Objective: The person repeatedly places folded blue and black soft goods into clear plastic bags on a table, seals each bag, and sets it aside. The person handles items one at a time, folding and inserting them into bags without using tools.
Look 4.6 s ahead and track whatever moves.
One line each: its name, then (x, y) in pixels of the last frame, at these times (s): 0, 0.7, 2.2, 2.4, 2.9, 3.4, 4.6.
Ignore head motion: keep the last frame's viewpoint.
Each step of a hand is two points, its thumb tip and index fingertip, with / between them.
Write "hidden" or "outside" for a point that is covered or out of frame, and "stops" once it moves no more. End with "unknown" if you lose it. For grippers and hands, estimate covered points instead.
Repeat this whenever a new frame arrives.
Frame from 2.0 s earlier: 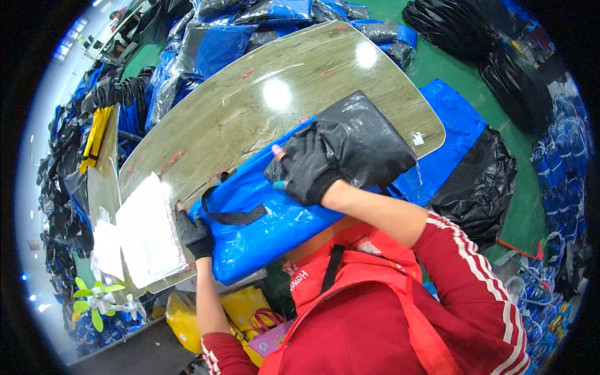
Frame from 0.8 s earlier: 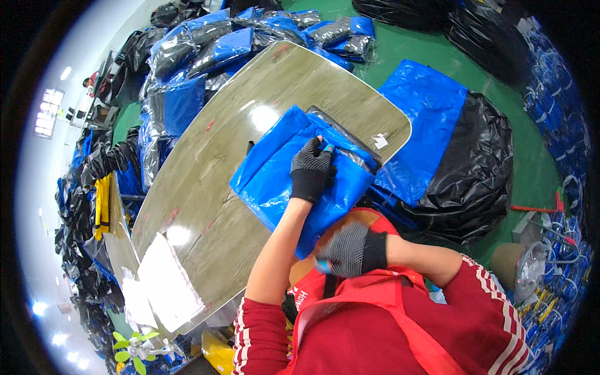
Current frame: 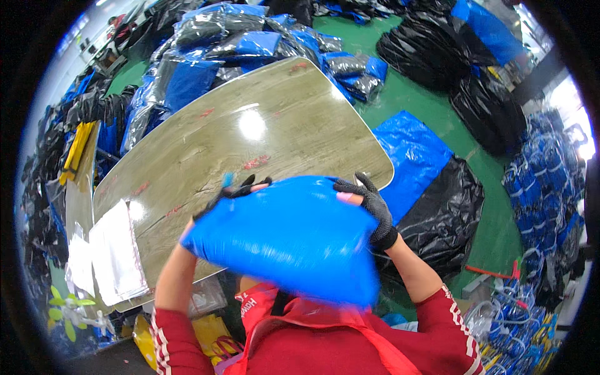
blue and black tarp bag: (286, 239) (288, 200) (288, 221) (256, 257) (249, 281) (255, 274) (293, 270)
clear plastic bag: (117, 253) (115, 255) (169, 233) (165, 227) (176, 226) (205, 198) (250, 194)
left hand: (240, 188)/(268, 189) (128, 247)/(126, 248) (205, 225)/(205, 226) (199, 230)/(201, 230) (206, 262)/(202, 259) (215, 265)/(208, 248) (228, 268)/(228, 258)
right hand: (343, 221)/(339, 194) (326, 199)/(321, 195) (317, 195)/(314, 182) (287, 249)/(290, 221) (243, 217)/(244, 214) (291, 206)/(287, 207) (321, 245)/(317, 239)

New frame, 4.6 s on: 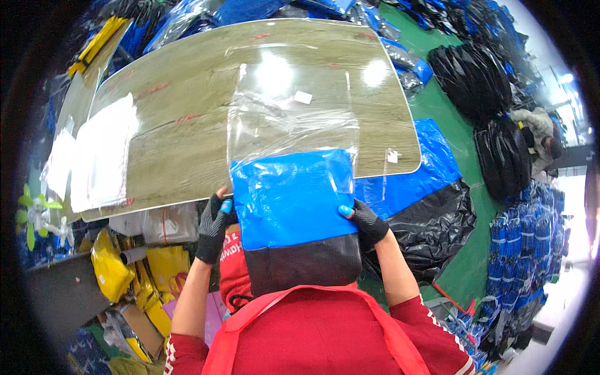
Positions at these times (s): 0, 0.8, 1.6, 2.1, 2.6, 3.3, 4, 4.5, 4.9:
blue and black tarp bag: (296, 220) (286, 219) (296, 212) (289, 219) (288, 224) (284, 217) (282, 215) (287, 217) (291, 219)
clear plastic bag: (293, 122) (278, 138) (299, 145) (281, 141) (285, 162) (274, 147) (274, 161) (286, 159) (286, 157)
left hand: (226, 197)/(228, 187) (243, 234)/(234, 207) (238, 200)/(234, 186) (230, 230)/(229, 223) (256, 266)/(250, 249) (228, 192)/(228, 181) (239, 240)/(234, 217) (206, 198)/(217, 192) (218, 156)/(224, 159)
right hand: (337, 204)/(329, 197) (334, 230)/(332, 213) (335, 235)/(331, 222) (327, 228)/(331, 221) (326, 252)/(327, 247) (336, 185)/(326, 188) (324, 243)/(319, 225) (326, 238)/(323, 236) (328, 243)/(330, 241)

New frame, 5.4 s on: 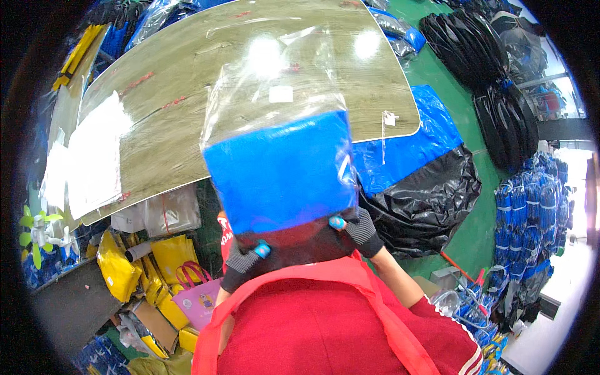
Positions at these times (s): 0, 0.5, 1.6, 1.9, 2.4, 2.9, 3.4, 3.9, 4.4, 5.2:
blue and black tarp bag: (286, 189) (281, 188) (296, 189) (290, 186) (287, 184) (255, 131) (272, 161) (271, 181) (275, 195) (255, 144)
clear plastic bag: (277, 131) (273, 126) (292, 164) (293, 162) (286, 163) (255, 131) (272, 161) (271, 181) (271, 172) (254, 116)
left hand: (257, 242)/(245, 217) (231, 186)/(232, 177) (250, 203)/(246, 183) (238, 196)/(236, 178) (242, 200)/(239, 180) (216, 212)/(210, 194) (189, 126)/(183, 101) (196, 135)/(199, 135) (188, 105)/(200, 111) (169, 25)/(175, 23)
right hand: (329, 220)/(328, 219) (323, 180)/(318, 170) (344, 178)/(337, 162) (331, 181)/(326, 169) (332, 192)/(326, 168) (331, 175)/(321, 161) (330, 108)/(328, 79) (340, 127)/(329, 114) (341, 90)/(334, 106) (339, 19)/(329, 23)

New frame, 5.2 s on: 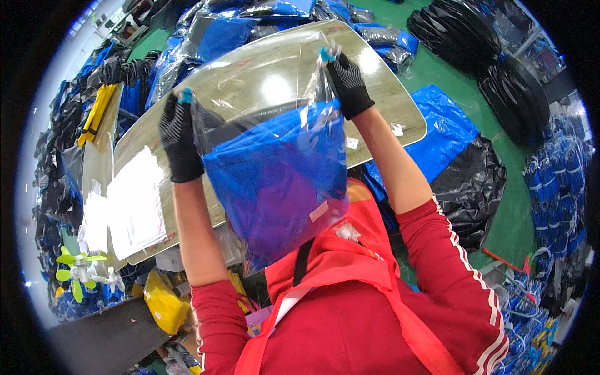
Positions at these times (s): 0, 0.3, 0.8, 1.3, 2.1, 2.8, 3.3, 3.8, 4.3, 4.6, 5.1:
blue and black tarp bag: (279, 178) (338, 182) (299, 209) (312, 202) (311, 202) (308, 191) (326, 214) (236, 139) hidden hidden hidden
clear plastic bag: (274, 155) (338, 162) (291, 190) (307, 188) (308, 186) (306, 181) (325, 211) (239, 135) hidden hidden hidden
blue and black tarp bag: (450, 164) (450, 164) (450, 164) (450, 164) (450, 164) (450, 164) (450, 164) (441, 165) (482, 102) (408, 115) (339, 143)
left hand: (186, 91)/(189, 87) (239, 58)/(217, 13) (234, 183)/(240, 178) (251, 154)/(256, 147) (242, 126)/(250, 121) (221, 155)/(231, 149) (253, 160)/(256, 143) (195, 93)/(188, 84) (221, 67)/(246, 68) (196, 54)/(227, 58) (181, 111)/(170, 108)
right hand: (323, 54)/(317, 59) (280, 65)/(264, 70) (334, 115)/(307, 132) (327, 113)/(326, 109) (255, 121)/(255, 113) (360, 109)/(341, 104) (317, 175)/(307, 151) (365, 179)/(372, 168) (416, 118)/(408, 104) (276, 295)/(271, 290) (304, 245)/(299, 234)

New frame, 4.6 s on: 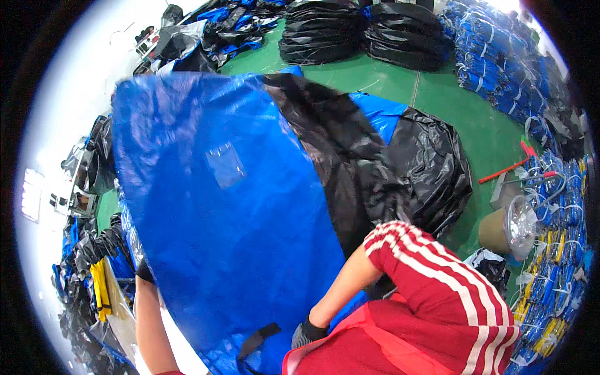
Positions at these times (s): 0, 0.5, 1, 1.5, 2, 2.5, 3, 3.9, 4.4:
blue and black tarp bag: (272, 202) (274, 228) (223, 260) (216, 277) (226, 270) (221, 267) (230, 275) (228, 267) (237, 264)
left hand: (138, 232)/(160, 220) (160, 272)/(152, 272) (148, 321)/(139, 324) (229, 269)/(204, 256) (265, 228)/(249, 215) (284, 219)/(262, 205) (301, 218)/(296, 203) (308, 218)/(300, 201) (318, 225)/(304, 203)
right hand: (311, 364)/(306, 361) (295, 323)/(289, 316) (321, 127)/(325, 122) (286, 179)/(316, 173) (285, 147)/(291, 128) (226, 155)/(231, 135) (318, 235)/(331, 228) (316, 214)/(332, 208) (369, 180)/(376, 169)

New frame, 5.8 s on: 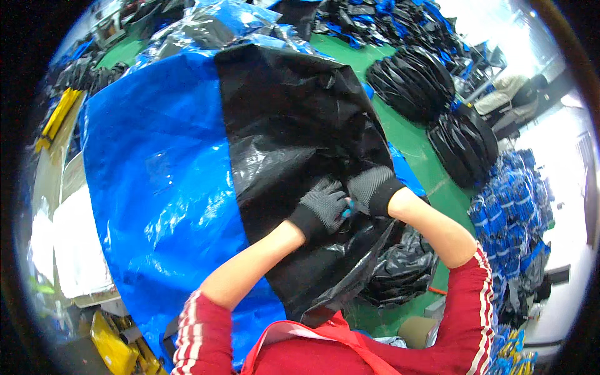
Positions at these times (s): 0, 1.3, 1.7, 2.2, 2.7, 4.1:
blue and black tarp bag: (239, 187) (223, 209) (241, 213) (241, 208) (264, 197) (255, 212)
left hand: (344, 213)/(348, 195) (191, 263)/(180, 243) (227, 308)/(225, 282) (248, 263)/(243, 234) (259, 187)/(251, 176) (326, 208)/(327, 173)
right hand: (346, 197)/(351, 185) (315, 227)/(288, 223) (338, 234)/(314, 230) (294, 174)/(290, 150) (377, 151)/(380, 141) (353, 176)/(355, 174)

